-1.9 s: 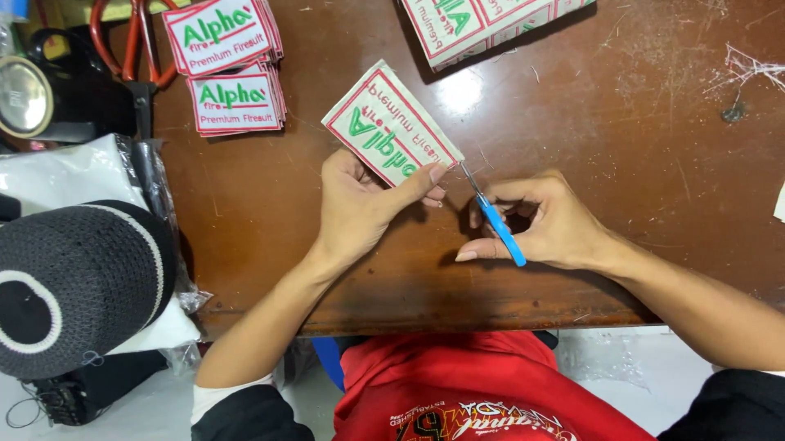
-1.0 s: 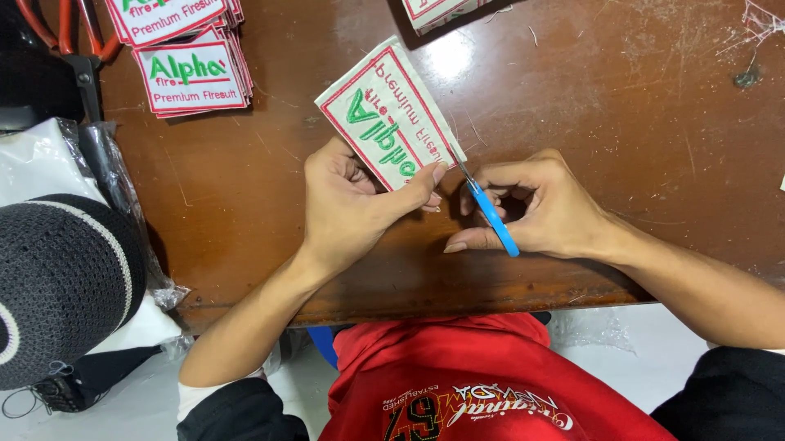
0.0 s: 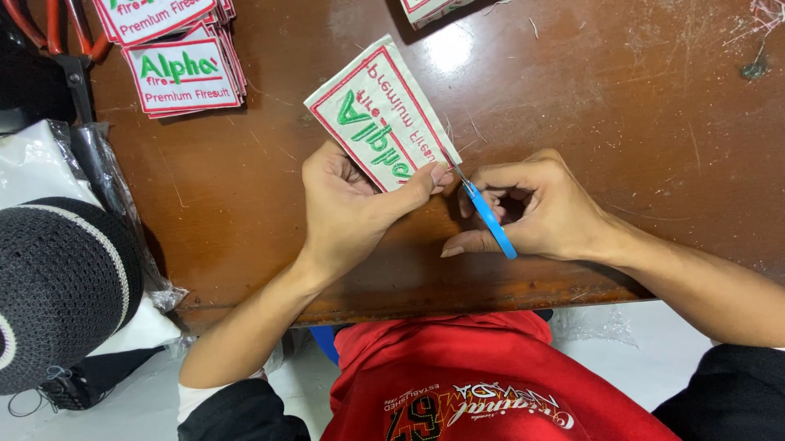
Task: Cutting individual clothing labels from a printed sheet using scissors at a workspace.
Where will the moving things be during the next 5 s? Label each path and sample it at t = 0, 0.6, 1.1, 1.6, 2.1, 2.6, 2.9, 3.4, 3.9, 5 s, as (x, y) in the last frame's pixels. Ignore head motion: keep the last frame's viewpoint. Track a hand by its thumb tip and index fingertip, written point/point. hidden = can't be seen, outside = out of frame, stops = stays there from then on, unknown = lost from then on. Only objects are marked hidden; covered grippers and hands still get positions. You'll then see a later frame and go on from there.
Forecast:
embroidered Alpha label: (383, 116) (382, 119) (381, 119) (383, 120) (383, 120) (386, 124) (388, 124) (386, 126) (387, 132) (390, 133)
left hand: (445, 173)/(429, 155) (441, 172)/(432, 158) (439, 170)/(435, 160) (440, 171)/(434, 158) (443, 171)/(436, 160) (447, 179)/(437, 159) (447, 177)/(439, 159) (439, 169)/(439, 165) (440, 175)/(439, 170) (442, 173)/(443, 174)
right hand: (448, 259)/(471, 221) (445, 253)/(506, 222) (443, 250)/(503, 224) (442, 253)/(509, 224) (441, 247)/(500, 224) (441, 250)/(506, 225) (438, 246)/(500, 224) (441, 249)/(501, 225) (441, 250)/(506, 224) (441, 252)/(490, 228)

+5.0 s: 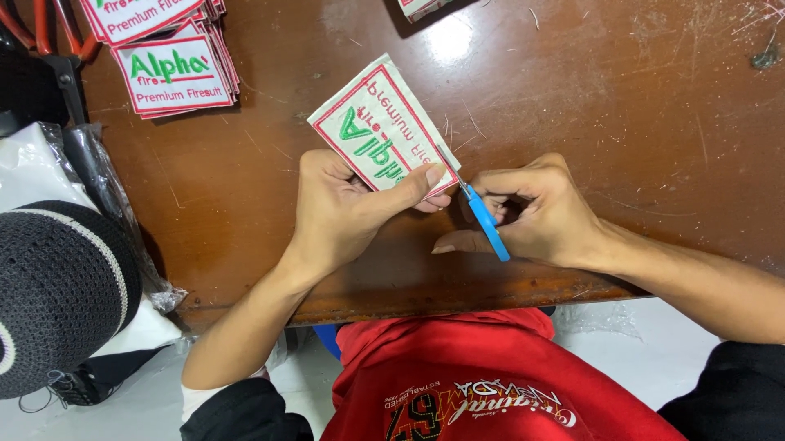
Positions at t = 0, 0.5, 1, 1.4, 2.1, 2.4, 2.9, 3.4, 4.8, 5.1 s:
embroidered Alpha label: (385, 132) (388, 135) (385, 138) (389, 145) (395, 151) (393, 149) (393, 145) (395, 153) stops
left hand: (439, 173)/(440, 174) (443, 178)/(444, 176) (429, 169)/(423, 170) (432, 174)/(426, 186) (434, 178)/(422, 197) (435, 177)/(423, 194) (435, 177)/(429, 177) (431, 175)/(413, 196) (439, 178)/(432, 181) (430, 170)/(420, 179)
right hand: (440, 253)/(490, 228) (441, 251)/(488, 226) (439, 250)/(501, 226) (441, 258)/(498, 230) (441, 266)/(504, 230) (440, 254)/(506, 227) (442, 251)/(482, 228) (438, 259)/(498, 231) stops

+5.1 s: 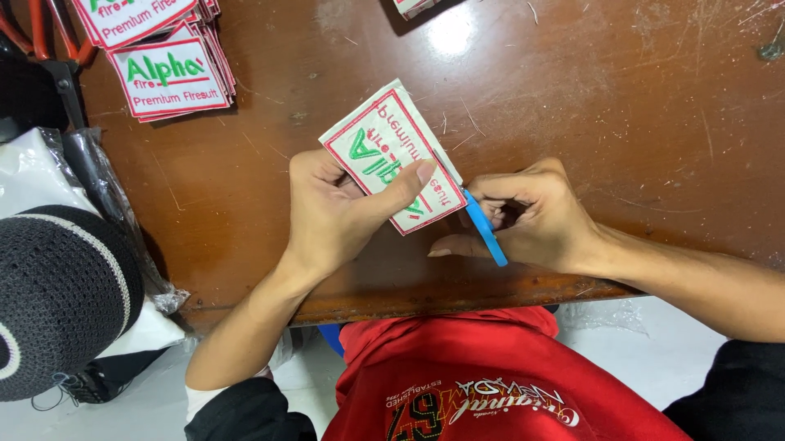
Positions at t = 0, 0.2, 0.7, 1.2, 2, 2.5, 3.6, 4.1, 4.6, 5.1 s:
embroidered Alpha label: (395, 157) (400, 163) (398, 162) (401, 167) (406, 173) (404, 171) (409, 172) (410, 185) stops
left hand: (426, 169)/(416, 178) (432, 175)/(419, 186) (430, 172)/(415, 188) (434, 176)/(422, 193) (437, 180)/(429, 191) (435, 178)/(427, 189) (442, 180)/(434, 191) (429, 171)/(416, 194) (433, 170)/(425, 192) (436, 175)/(428, 196)
right hand: (438, 255)/(499, 230) (437, 265)/(498, 232) (439, 256)/(489, 231) (438, 257)/(483, 234) (437, 258)/(475, 236) (436, 253)/(470, 230) (439, 253)/(466, 230) (439, 265)/(466, 234) (441, 253)/(456, 231) (442, 259)/(465, 232)

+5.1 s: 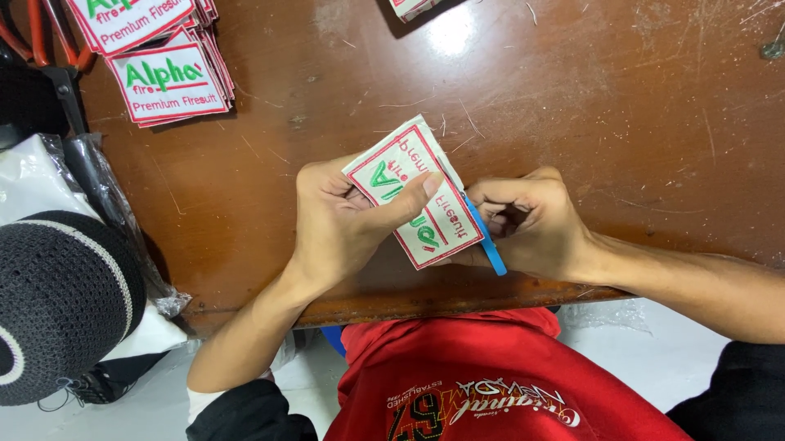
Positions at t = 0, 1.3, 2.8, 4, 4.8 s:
embroidered Alpha label: (413, 192) (416, 196) (418, 201) (421, 204) (425, 211)
right hand: (442, 261)/(465, 235) (447, 245)/(479, 236) (451, 236)/(476, 235) (461, 229)/(489, 235) (457, 227)/(483, 238)

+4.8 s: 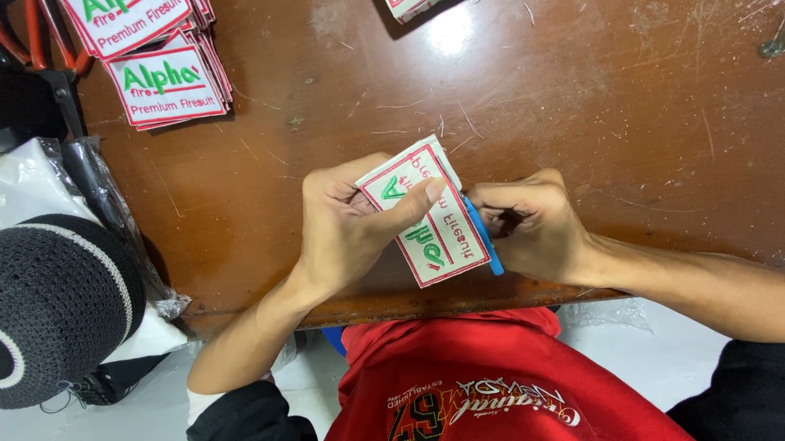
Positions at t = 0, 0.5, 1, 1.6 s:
left hand: (438, 186)/(423, 205) (441, 188)/(426, 207) (443, 189)/(437, 200) (434, 181)/(432, 189)

